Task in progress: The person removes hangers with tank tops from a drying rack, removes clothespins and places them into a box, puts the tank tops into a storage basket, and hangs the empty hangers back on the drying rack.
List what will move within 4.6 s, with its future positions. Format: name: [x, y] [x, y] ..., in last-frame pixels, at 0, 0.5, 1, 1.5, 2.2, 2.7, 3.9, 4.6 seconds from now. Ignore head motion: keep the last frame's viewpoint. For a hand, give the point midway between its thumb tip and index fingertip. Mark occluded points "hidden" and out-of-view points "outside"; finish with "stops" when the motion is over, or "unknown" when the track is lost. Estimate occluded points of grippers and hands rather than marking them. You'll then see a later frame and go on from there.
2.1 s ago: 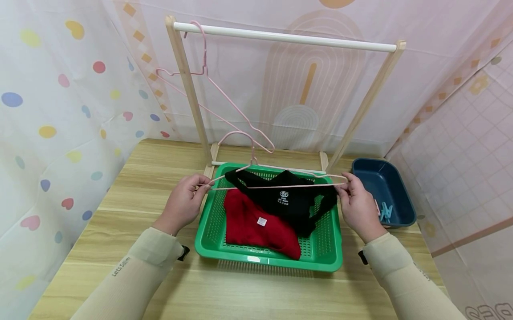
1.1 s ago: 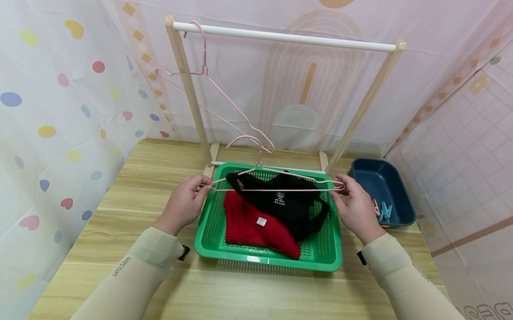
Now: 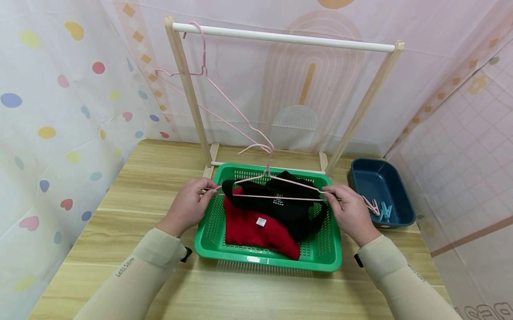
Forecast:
left hand: [207, 190] [208, 191] [208, 192] [209, 192] [209, 193] [212, 188] [219, 185] [219, 186]

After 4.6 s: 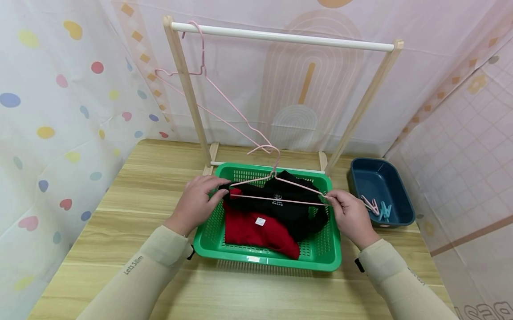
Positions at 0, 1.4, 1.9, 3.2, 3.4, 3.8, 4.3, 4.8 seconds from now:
pink wire hanger: [274, 188] [282, 185] [286, 185] [295, 182] [296, 182] [297, 182] [299, 182] [302, 180]
right hand: [313, 198] [325, 195] [330, 194] [340, 192] [341, 192] stops

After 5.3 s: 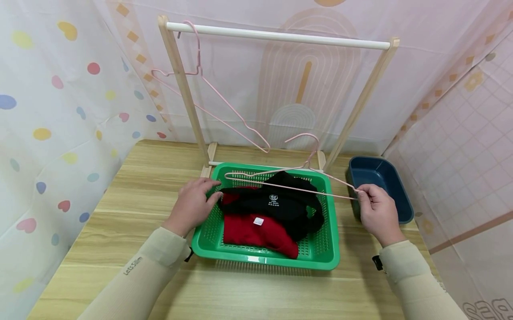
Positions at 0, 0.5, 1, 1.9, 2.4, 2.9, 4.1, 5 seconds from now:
pink wire hanger: [301, 179] [302, 177] [303, 173] [308, 162] [305, 145] [299, 124] [286, 83] [266, 84]
left hand: [211, 188] [215, 194] [218, 199] unknown
right hand: [345, 190] [346, 189] [348, 186] [351, 180] [350, 168] [345, 150] [330, 118] [311, 119]

